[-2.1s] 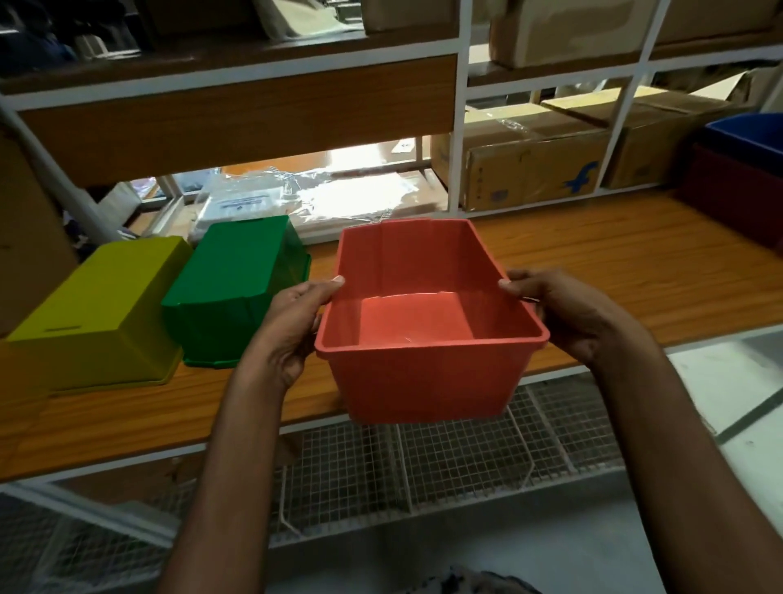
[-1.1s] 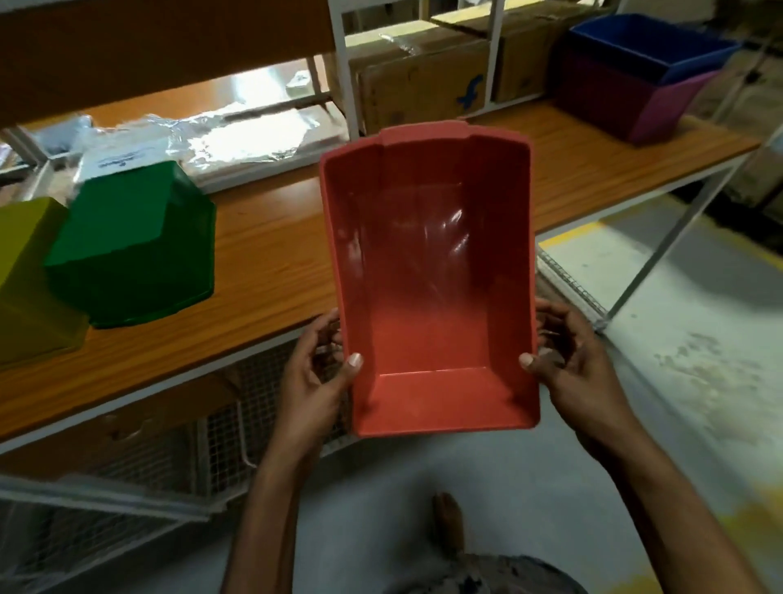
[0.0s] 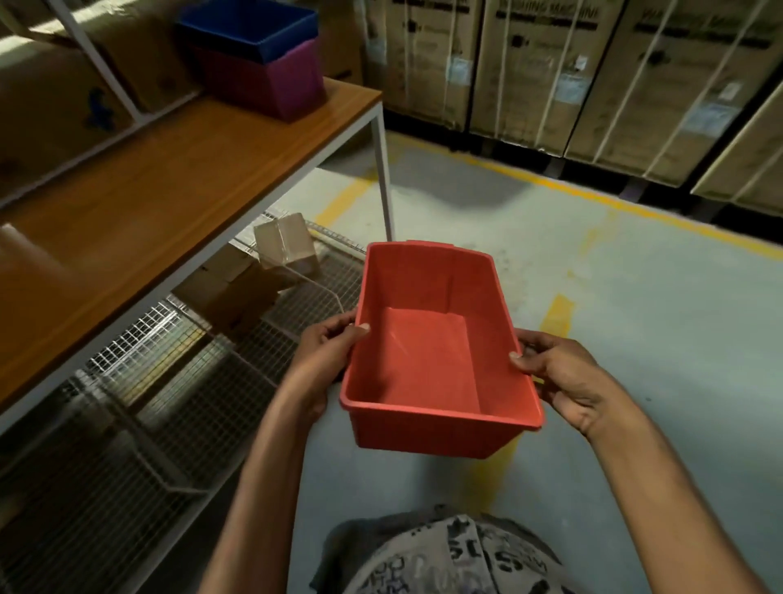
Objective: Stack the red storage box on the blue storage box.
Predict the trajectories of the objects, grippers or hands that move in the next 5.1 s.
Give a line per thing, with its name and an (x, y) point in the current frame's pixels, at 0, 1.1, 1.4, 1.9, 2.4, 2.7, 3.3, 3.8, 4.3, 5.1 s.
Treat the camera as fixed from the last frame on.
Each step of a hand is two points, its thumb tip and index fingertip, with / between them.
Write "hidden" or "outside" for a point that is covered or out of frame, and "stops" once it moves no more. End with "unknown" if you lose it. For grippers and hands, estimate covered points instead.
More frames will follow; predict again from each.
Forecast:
red storage box: (434, 349) (428, 11) outside outside outside outside (257, 1) outside outside outside
left hand: (368, 328)/(376, 313) (387, 62)/(367, 42) (363, 3)/outside outside outside outside (226, 15)/(219, 17) (235, 19)/(219, 16) outside outside
right hand: (510, 358)/(505, 332) (486, 64)/(488, 17) outside outside outside outside outside outside outside outside

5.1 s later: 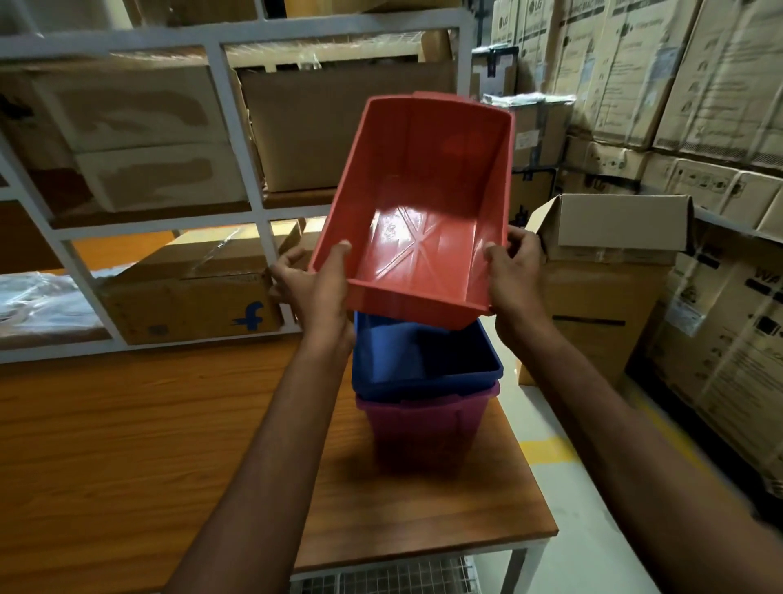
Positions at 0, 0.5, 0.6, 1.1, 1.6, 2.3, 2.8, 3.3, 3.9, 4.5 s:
red storage box: (418, 211) (429, 204) (436, 211) (440, 258) (425, 213) (428, 217) (424, 290) (423, 299) (421, 308) (418, 311)
left hand: (344, 238)/(300, 248) (348, 271)/(340, 267) (347, 271)/(344, 266) (343, 232)/(325, 238) (367, 213)/(306, 208) (364, 222)/(340, 183) (359, 252)/(354, 243) (354, 266)/(351, 262) (360, 272)/(357, 271) (358, 288)/(358, 285)
right hand: (492, 242)/(500, 230) (498, 214)/(517, 153) (482, 192)/(483, 128) (434, 163)/(432, 153) (504, 166)/(509, 158) (517, 218)/(524, 197) (497, 250)/(493, 239) (468, 256)/(471, 250) (471, 260)/(470, 258) (470, 280)/(470, 278)

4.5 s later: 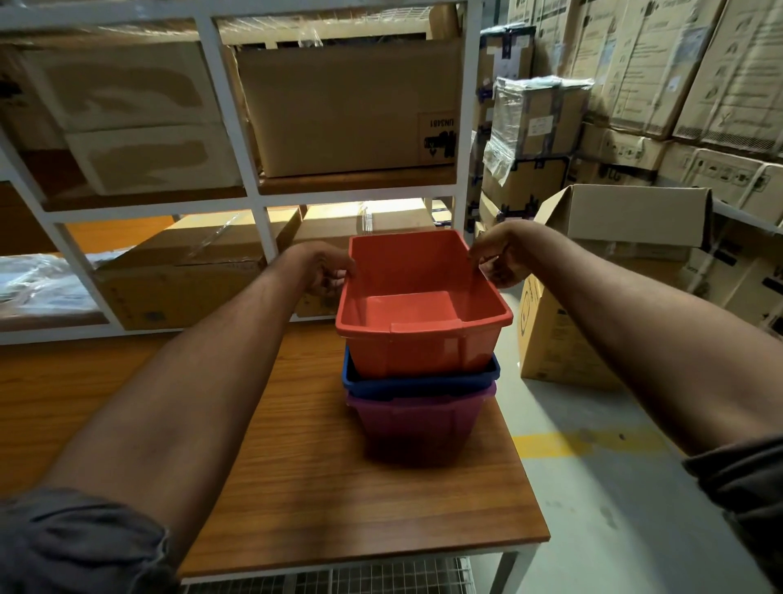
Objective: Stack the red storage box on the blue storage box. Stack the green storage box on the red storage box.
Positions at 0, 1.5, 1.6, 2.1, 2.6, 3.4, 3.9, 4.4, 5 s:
left hand: (353, 280)/(353, 278) (333, 337)/(321, 320) (333, 391)/(321, 370) outside outside outside outside outside outside
right hand: (470, 275)/(470, 273) (491, 328)/(499, 304) (499, 370)/(505, 346) outside outside outside outside outside outside

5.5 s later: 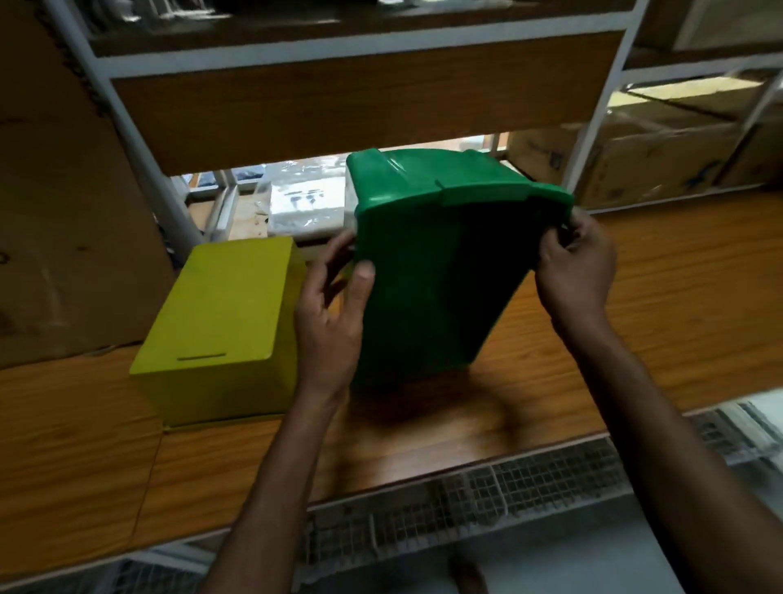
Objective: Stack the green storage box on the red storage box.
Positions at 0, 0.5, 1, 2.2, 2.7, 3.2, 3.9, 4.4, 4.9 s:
green storage box: (447, 263) (466, 271) (453, 268) (754, 437) outside outside outside outside outside
left hand: (364, 270)/(347, 236) (373, 297)/(362, 274) (387, 308)/(380, 276) (638, 442)/(631, 383) outside outside outside outside outside
right hand: (550, 218)/(532, 219) (557, 272)/(571, 211) (548, 305)/(556, 241) outside outside outside outside outside outside

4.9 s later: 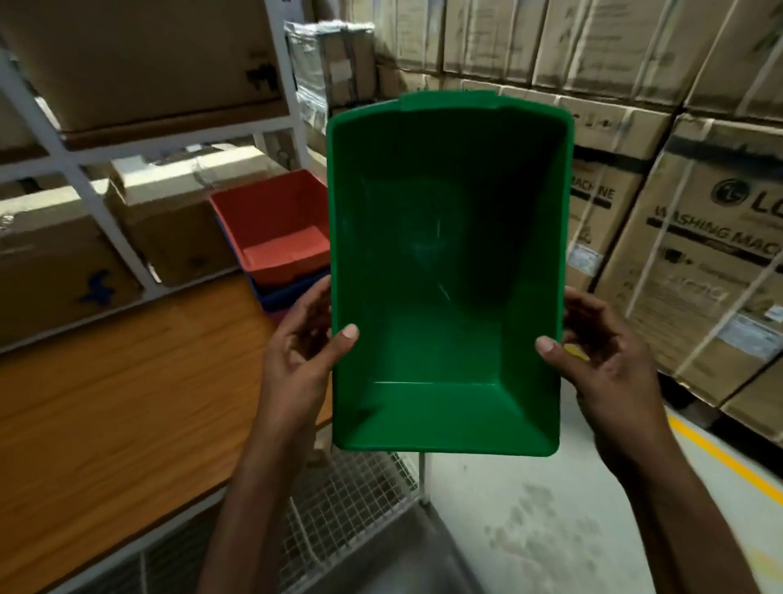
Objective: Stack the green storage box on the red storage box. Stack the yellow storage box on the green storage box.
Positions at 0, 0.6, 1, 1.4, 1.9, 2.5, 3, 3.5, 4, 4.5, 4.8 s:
green storage box: (447, 276) (312, 93) (263, 113) (273, 198) (281, 218) (283, 215) (285, 215) stops
left hand: (352, 327)/(330, 273) (249, 138)/(215, 87) (213, 128)/(190, 88) (215, 173)/(213, 167) (227, 210)/(225, 207) (226, 211)/(223, 212) (225, 204)/(219, 200) (251, 216)/(240, 198) (343, 391)/(329, 377) outside outside
right hand: (535, 335)/(556, 283) (414, 120)/(416, 74) (356, 117)/(352, 89) (332, 154)/(323, 147) (335, 181)/(330, 177) (335, 186)/(333, 178) (332, 182)/(337, 176) (361, 197)/(363, 177) (397, 366)/(393, 345) outside/(378, 584) outside

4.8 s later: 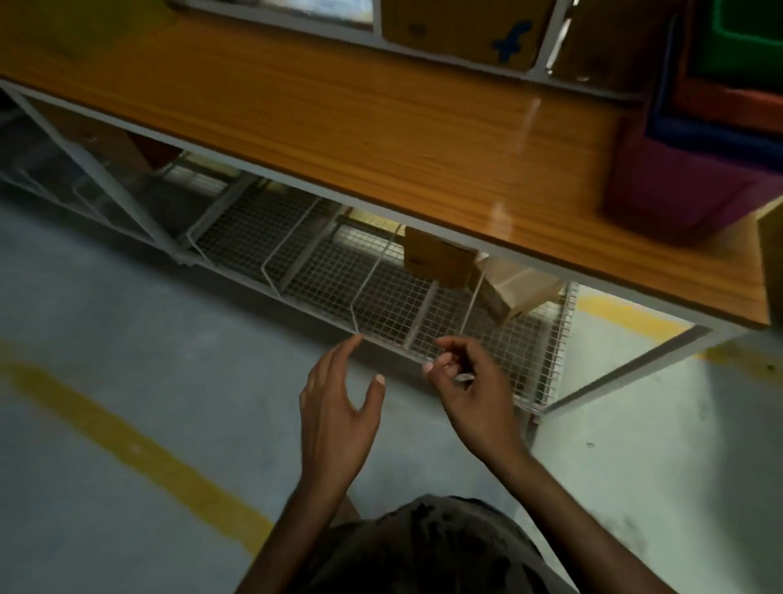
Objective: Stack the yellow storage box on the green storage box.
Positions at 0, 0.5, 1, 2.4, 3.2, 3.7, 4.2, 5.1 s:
yellow storage box: (83, 22) (83, 22) (83, 22) (83, 22) outside outside outside outside
left hand: (369, 374)/(349, 333) (158, 286)/(130, 253) (101, 129)/(76, 103) outside outside outside outside outside
right hand: (419, 362)/(426, 343) (185, 273)/(187, 247) (128, 109)/(134, 91) (12, 0)/outside (23, 22)/outside outside outside outside

